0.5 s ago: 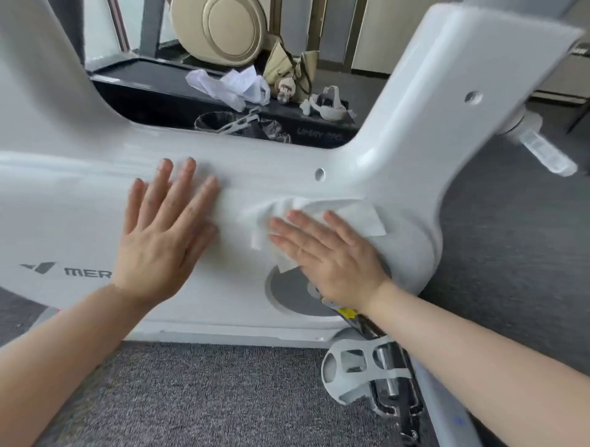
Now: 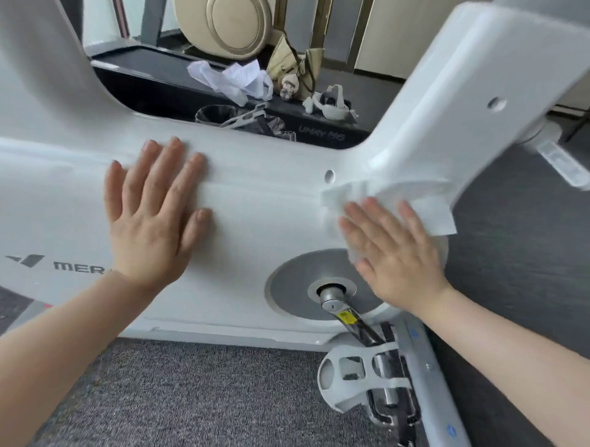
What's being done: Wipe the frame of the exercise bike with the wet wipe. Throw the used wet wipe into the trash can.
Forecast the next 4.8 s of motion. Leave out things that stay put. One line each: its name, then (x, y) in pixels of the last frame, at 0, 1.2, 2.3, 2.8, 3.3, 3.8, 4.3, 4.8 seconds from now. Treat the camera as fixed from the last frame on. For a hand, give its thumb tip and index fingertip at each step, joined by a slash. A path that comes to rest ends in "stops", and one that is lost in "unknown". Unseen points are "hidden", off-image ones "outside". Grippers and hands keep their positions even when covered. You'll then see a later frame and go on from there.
white wet wipe: (387, 210) (230, 331) (312, 151) (351, 144) (328, 149) outside hidden hidden
left hand: (201, 200)/(189, 149) (142, 207)/(138, 159) (146, 131)/(154, 102) (149, 134)/(152, 113) (150, 140)/(154, 111) unknown
right hand: (352, 246)/(344, 210) (255, 341)/(216, 347) (230, 113)/(241, 139) (284, 157)/(303, 138) (288, 162)/(287, 143) outside unknown

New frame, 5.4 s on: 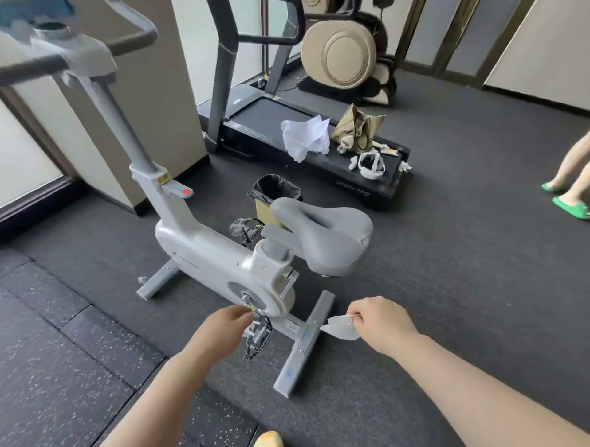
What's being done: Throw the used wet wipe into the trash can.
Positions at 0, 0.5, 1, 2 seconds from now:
white wet wipe: (340, 327) hidden hidden (308, 142)

